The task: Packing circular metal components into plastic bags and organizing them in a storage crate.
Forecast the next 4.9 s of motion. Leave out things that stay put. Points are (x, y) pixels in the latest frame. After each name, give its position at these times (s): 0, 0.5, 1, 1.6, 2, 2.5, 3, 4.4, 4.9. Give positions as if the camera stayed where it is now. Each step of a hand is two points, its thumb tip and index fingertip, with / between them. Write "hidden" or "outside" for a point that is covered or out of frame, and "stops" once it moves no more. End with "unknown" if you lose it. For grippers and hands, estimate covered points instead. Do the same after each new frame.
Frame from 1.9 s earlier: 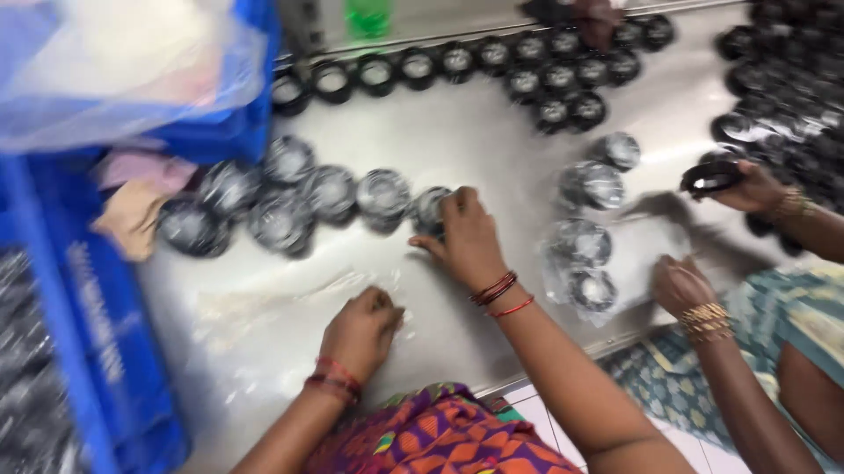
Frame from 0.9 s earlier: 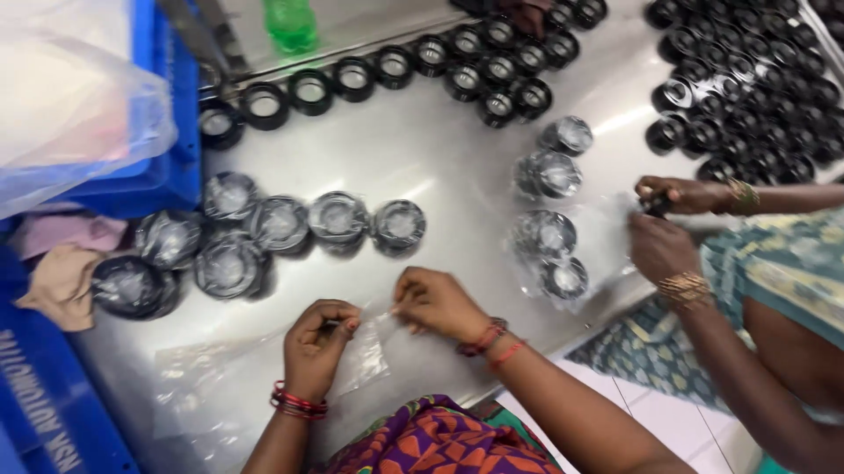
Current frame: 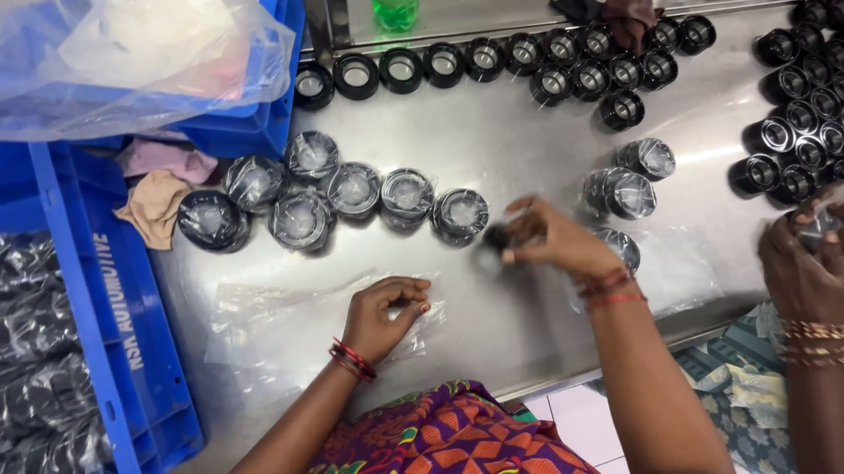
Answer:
black metal ring: (500, 241) (461, 307) (441, 293) (464, 205) stops
black metal ring: (550, 86) (550, 86) (550, 86) (550, 86) (549, 90) (523, 181) (484, 285) (428, 270) (399, 282)
small clear plastic bag: (419, 305) (436, 315) (440, 311) (464, 207) stops
small clear plastic bag: hidden hidden hidden (403, 318) (416, 314) (415, 299) (425, 304) (383, 299) (388, 306)
left hand: (422, 306)/(421, 299) (433, 310)/(429, 310) (431, 333)/(430, 324) (403, 319)/(406, 313) (423, 314)/(420, 309) (417, 298)/(418, 293) (425, 303)/(429, 301) (376, 296)/(374, 289) (366, 289)/(367, 283)
right hand: (507, 257)/(510, 209) (456, 342)/(444, 290) (438, 304)/(436, 292) (491, 225)/(477, 203) (535, 107)/(569, 78) (509, 201)/(530, 168) (480, 313)/(480, 262) (454, 283)/(449, 268) (422, 295)/(418, 278)

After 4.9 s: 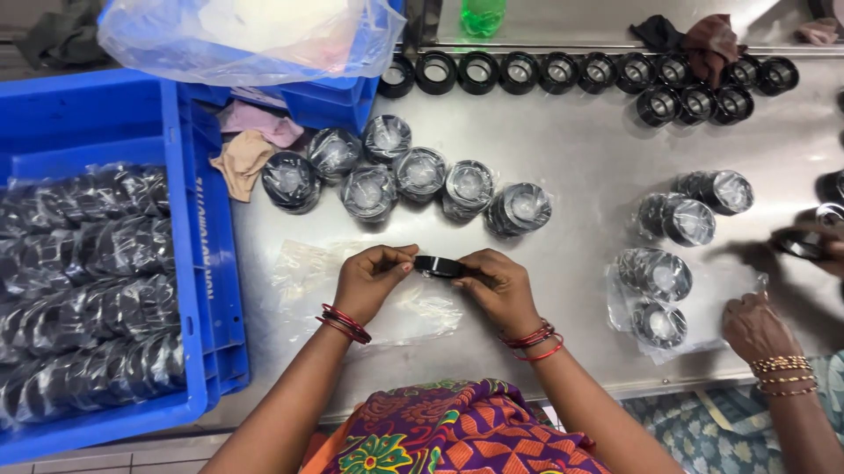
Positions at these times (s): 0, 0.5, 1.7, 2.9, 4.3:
black metal ring: (526, 205) (526, 205) (526, 205) (495, 209) hidden
black metal ring: (439, 266) (394, 262) (434, 268) (385, 281) (385, 281)
small clear plastic bag: (526, 207) (526, 207) (526, 207) (495, 210) hidden
small clear plastic bag: (425, 287) (399, 283) (441, 281) (386, 283) (386, 283)
stack of bagged rings: (518, 211) (518, 211) (518, 211) (493, 212) (32, 119)
stack of bagged rings: (467, 190) (467, 190) (467, 190) (458, 201) outside
left hand: (408, 267)/(410, 262) (380, 266)/(382, 255) (419, 307)/(421, 298) (472, 220)/(480, 181) outside/(8, 81)
right hand: (461, 279)/(459, 262) (399, 284)/(400, 254) (435, 279)/(440, 265) (479, 230)/(499, 190) (16, 109)/(22, 82)

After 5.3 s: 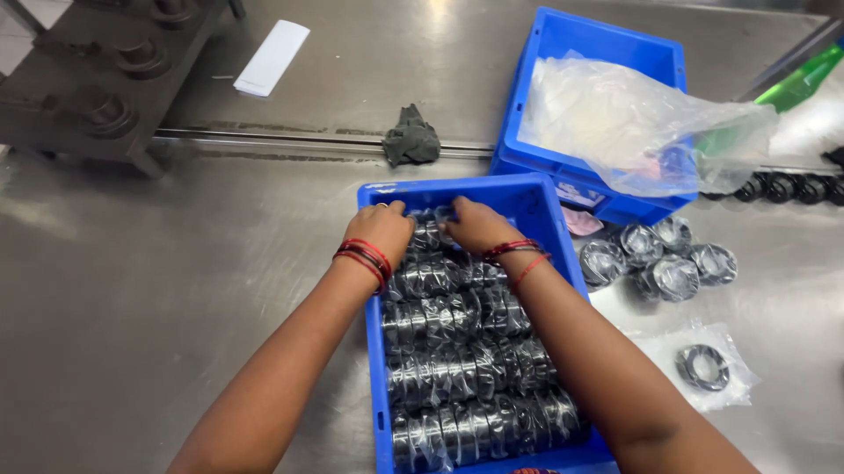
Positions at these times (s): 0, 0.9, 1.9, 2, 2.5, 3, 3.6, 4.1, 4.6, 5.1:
stack of bagged rings: (448, 229) (414, 242) (414, 242) (414, 242) (414, 242) (414, 242) (414, 242) (414, 242) (414, 242) hidden
stack of bagged rings: (418, 233) (383, 248) stops
stack of bagged rings: (669, 279) (658, 293) (639, 318) (637, 317) (687, 310) (659, 248) (507, 217) (505, 218) (503, 223) (485, 221)
stack of bagged rings: (638, 246) (638, 246) (625, 273) (625, 276) (638, 276) (604, 249) (470, 224) (462, 226) (476, 224) (461, 223)
left hand: (402, 231)/(404, 230) (554, 284)/(572, 254) (621, 299)/(631, 253) (617, 302)/(631, 253) (645, 308)/(637, 259) (623, 268)/(596, 220) (439, 187)/(455, 192) (437, 188)/(446, 182) (466, 200)/(476, 194) (447, 217)/(453, 211)
right hand: (440, 225)/(455, 215) (660, 319)/(670, 266) (652, 339)/(652, 307) (651, 338)/(651, 306) (679, 332)/(695, 292) (642, 286)/(659, 225) (492, 235)/(497, 200) (502, 218)/(497, 194) (501, 214)/(495, 205) (478, 219)/(510, 208)

